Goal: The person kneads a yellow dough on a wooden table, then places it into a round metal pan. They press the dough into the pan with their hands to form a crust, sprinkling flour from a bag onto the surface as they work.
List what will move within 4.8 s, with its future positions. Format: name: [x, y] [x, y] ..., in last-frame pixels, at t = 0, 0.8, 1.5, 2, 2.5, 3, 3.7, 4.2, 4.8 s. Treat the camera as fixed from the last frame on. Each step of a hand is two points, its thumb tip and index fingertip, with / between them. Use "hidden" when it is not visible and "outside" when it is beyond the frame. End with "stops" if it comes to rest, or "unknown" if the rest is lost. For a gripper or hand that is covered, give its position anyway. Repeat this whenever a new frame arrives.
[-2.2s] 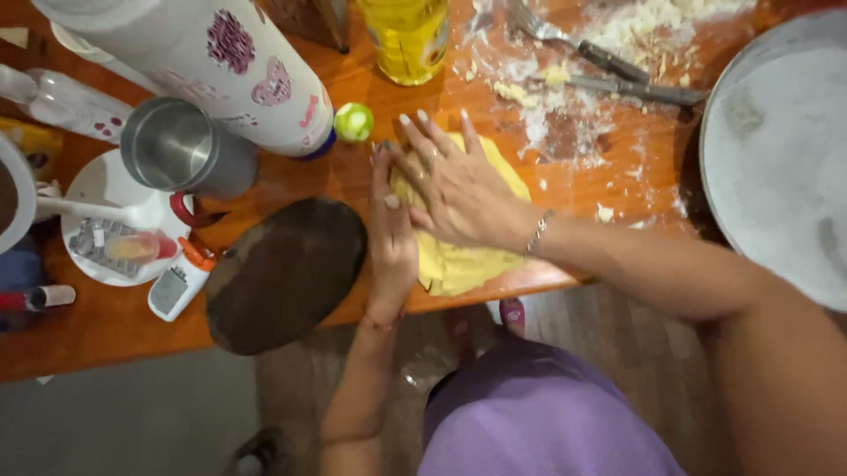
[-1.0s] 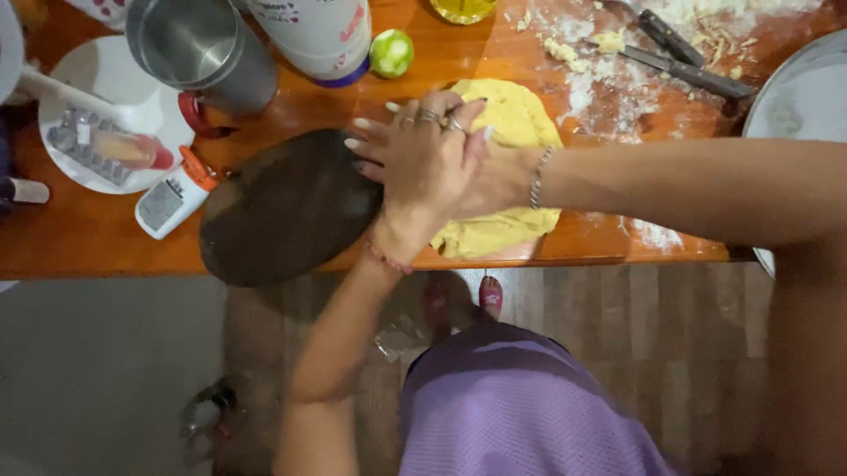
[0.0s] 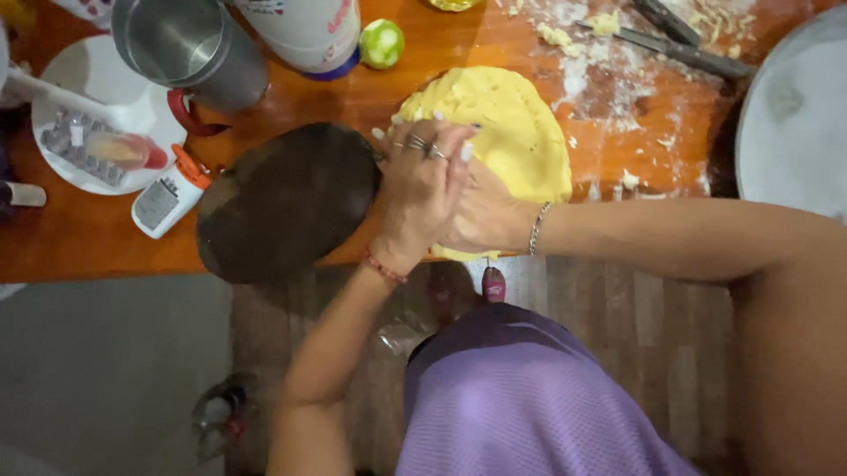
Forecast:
flattened yellow dough: [483, 159] [485, 171] [493, 198] outside outside outside outside outside outside
round metal pan: [799, 119] [799, 119] [799, 119] [799, 119] [799, 119] [799, 119] outside outside outside
left hand: [459, 157]/[473, 133] [450, 99]/[429, 59] [451, 202]/[456, 149] outside outside outside [786, 67]/[795, 26] [768, 51]/[759, 50] [777, 42]/[768, 50]
right hand: [417, 219]/[425, 203] [488, 126]/[499, 77] [522, 196]/[528, 138] outside outside outside outside outside [833, 138]/outside

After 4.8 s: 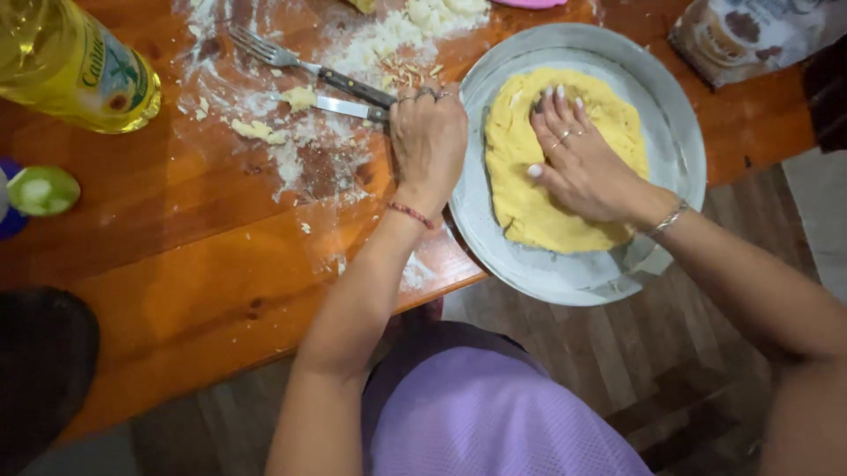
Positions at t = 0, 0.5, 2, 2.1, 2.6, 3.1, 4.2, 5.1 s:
right hand: [531, 170]/[531, 114] [554, 169]/[533, 152] [518, 118]/[537, 135] [519, 110]/[541, 121] [567, 102]/[584, 121] [583, 118]/[597, 143] [562, 59]/[580, 80] [528, 50]/[523, 90]

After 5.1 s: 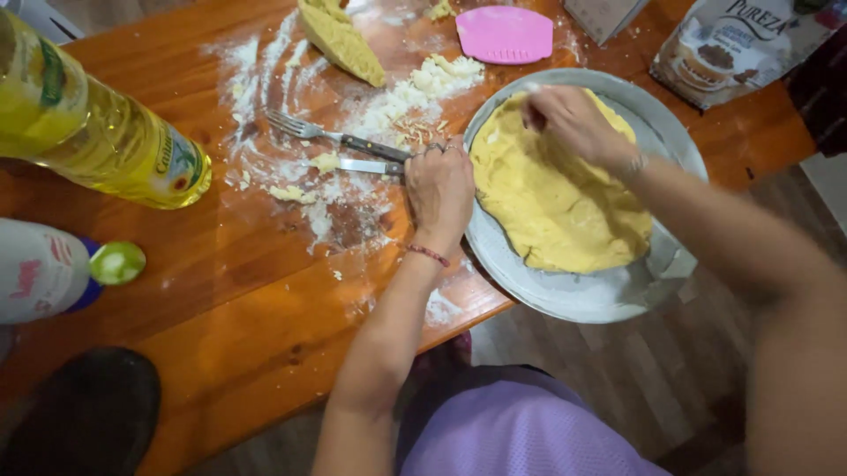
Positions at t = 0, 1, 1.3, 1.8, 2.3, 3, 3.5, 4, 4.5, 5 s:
right hand: [524, 99]/[524, 132] [499, 227]/[477, 184] [516, 269]/[507, 195] [512, 269]/[504, 188] [513, 220]/[508, 160] [483, 195]/[487, 145] [496, 191]/[501, 142] [495, 211]/[489, 161] [504, 162]/[519, 115] [526, 177]/[511, 136]

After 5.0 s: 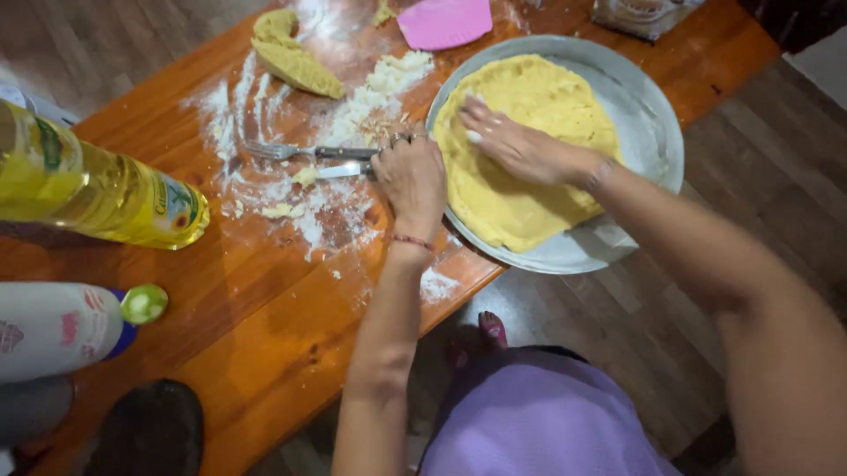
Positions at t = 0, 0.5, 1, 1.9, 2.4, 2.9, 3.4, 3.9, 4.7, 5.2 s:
round metal pan: [553, 155] [544, 158] [544, 169] [575, 155] [570, 153] [568, 146] [562, 146] [566, 146] [561, 149] [557, 149]
left hand: [433, 144]/[423, 131] [521, 152]/[473, 120] [545, 131]/[502, 97] [589, 106]/[547, 79] [587, 136]/[540, 90] [625, 161]/[580, 93] [617, 161]/[582, 115] [587, 122]/[558, 86] [585, 136]/[550, 86] [569, 135]/[537, 89]
right hand: [478, 149]/[458, 116] [645, 144]/[673, 103] [659, 117]/[658, 79] [669, 111]/[666, 78] [660, 117]/[669, 75] [659, 117]/[674, 73] [657, 118]/[673, 72] [660, 116]/[675, 68] stops

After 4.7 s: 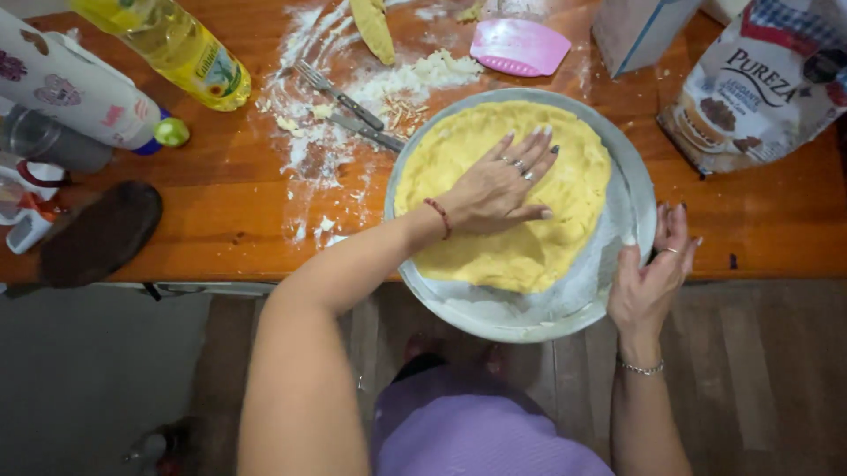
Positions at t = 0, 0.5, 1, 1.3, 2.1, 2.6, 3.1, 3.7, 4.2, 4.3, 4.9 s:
flattened yellow dough: [503, 194] [508, 195] [494, 195] [497, 198] [502, 193] [492, 199] [495, 205] [473, 206] [467, 206] [476, 208] [459, 210]
round metal pan: [521, 214] [529, 215] [515, 216] [513, 217] [514, 210] [504, 217] [499, 221] [460, 226] stops
left hand: [551, 217]/[556, 154] [538, 207]/[544, 150] [550, 245]/[568, 187] [550, 229]/[570, 179] [535, 189]/[559, 157] [381, 209]/[385, 173] [411, 169]/[406, 133] [364, 218]/[379, 176] stops
right hand: [634, 250]/[677, 210] [641, 248]/[680, 215] [625, 246]/[674, 212] [625, 245]/[677, 213] [638, 242]/[677, 211] [472, 181]/[476, 149] [442, 196]/[467, 154] [426, 241]/[450, 174] [417, 245]/[429, 182] [440, 243]/[430, 183] [403, 263]/[403, 198]

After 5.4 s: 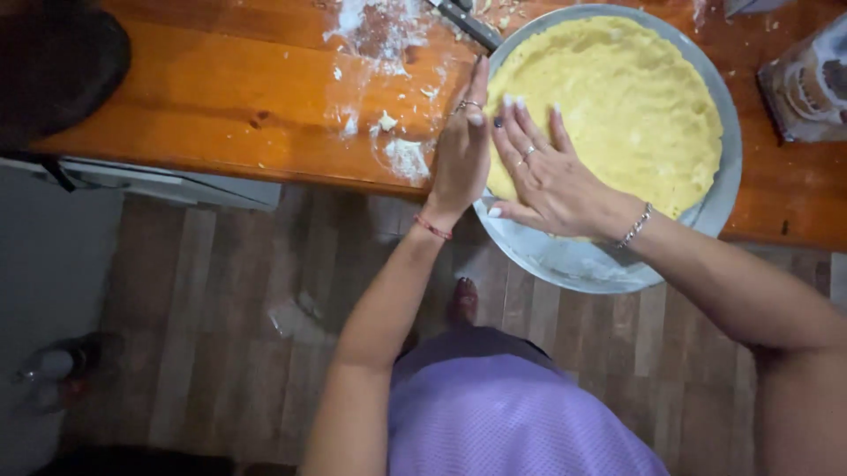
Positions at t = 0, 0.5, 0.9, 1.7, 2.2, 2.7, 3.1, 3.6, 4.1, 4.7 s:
round metal pan: [605, 148] [606, 149] [608, 145] [610, 145] [613, 141] [621, 140] stops
left hand: [471, 114]/[482, 58] [478, 114]/[481, 57] [476, 111]/[479, 54] [473, 101]/[480, 53] [476, 93]/[476, 58] [489, 98]/[484, 48] [484, 93]/[488, 50] [485, 90]/[491, 48] [493, 92]/[491, 44] [486, 95]/[493, 46]
right hand: [497, 200]/[492, 116] [512, 140]/[519, 79] [493, 121]/[511, 50] [516, 151]/[491, 104] [523, 81]/[540, 94] [529, 181]/[521, 116] [553, 135]/[553, 76] [526, 167]/[539, 80] [537, 163]/[524, 94] [518, 236]/[504, 147]

